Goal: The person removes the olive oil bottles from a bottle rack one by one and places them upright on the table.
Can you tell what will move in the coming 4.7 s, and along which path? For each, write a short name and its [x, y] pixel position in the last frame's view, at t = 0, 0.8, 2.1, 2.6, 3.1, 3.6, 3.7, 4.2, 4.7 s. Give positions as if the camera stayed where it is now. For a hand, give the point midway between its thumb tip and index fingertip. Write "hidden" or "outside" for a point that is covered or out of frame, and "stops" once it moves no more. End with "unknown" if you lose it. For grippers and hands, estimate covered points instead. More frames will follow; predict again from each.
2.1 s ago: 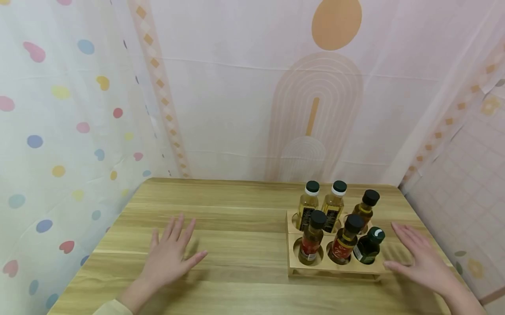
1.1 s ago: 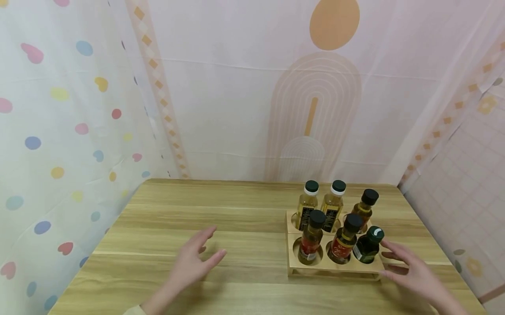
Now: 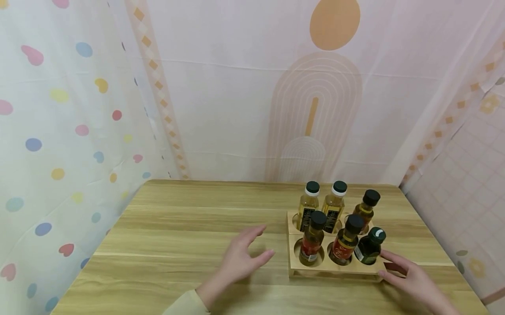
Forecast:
olive oil bottle with red label and black cap: [312, 238] [312, 238] [313, 238] [313, 238] [299, 219] [254, 209] [246, 207] [217, 199] [204, 195]
left hand: [259, 236] [287, 235] [307, 221] [308, 220] [291, 200] [245, 189] [237, 187] [207, 180] [192, 176]

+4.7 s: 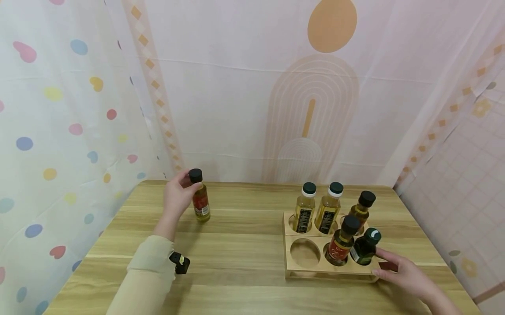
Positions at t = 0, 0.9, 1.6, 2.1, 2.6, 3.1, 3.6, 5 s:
left hand: [188, 177] [184, 179] [180, 197] [198, 206] [225, 214] [248, 219] [272, 228] [330, 228]

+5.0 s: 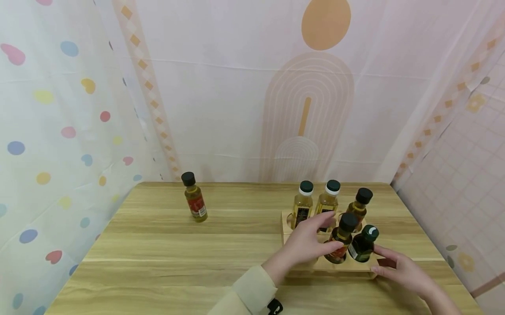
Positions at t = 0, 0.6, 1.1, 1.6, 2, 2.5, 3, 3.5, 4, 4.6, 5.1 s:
olive oil bottle with red label and black cap: [340, 239] [340, 239] [340, 238] [340, 239] [339, 232] [323, 230] [298, 224] [272, 214] [248, 216] [218, 216] [200, 214]
left hand: [327, 226] [333, 223] [337, 222] [338, 224] [334, 212] [318, 209] [289, 199] [262, 193] [236, 195] [206, 196] [186, 194]

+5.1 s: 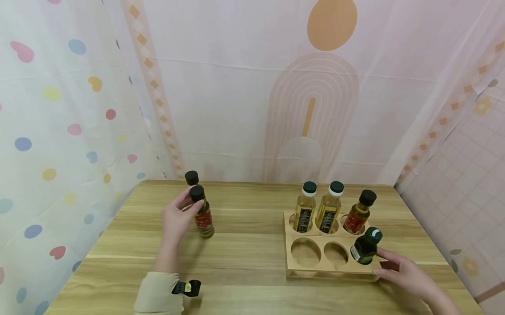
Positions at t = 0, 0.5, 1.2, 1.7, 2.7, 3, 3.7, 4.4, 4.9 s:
olive oil bottle with red label and black cap: [203, 213] [191, 213] stops
left hand: [190, 193] [177, 193] [174, 194] [174, 194] [166, 210] [168, 215] [197, 225] [243, 234] [281, 238]

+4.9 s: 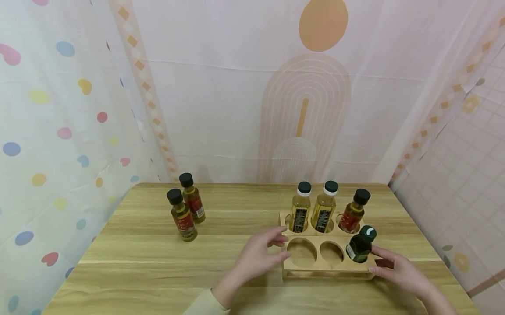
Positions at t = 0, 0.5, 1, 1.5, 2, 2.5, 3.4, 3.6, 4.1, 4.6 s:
left hand: [277, 239] [306, 240] [327, 237] [339, 232] [343, 227] [349, 227] [354, 230] stops

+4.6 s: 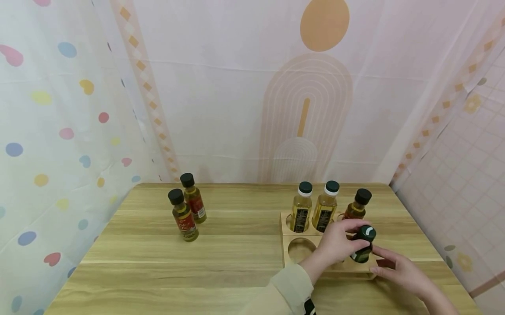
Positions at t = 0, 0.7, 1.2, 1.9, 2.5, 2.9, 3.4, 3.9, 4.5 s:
dark green olive oil bottle: [362, 245] [357, 239] [339, 240] [308, 228] [273, 225] [250, 230] [224, 237] [197, 243] [175, 244]
left hand: [357, 232] [352, 222] [333, 223] [300, 213] [263, 209] [239, 214] [213, 221] [184, 226] [161, 228]

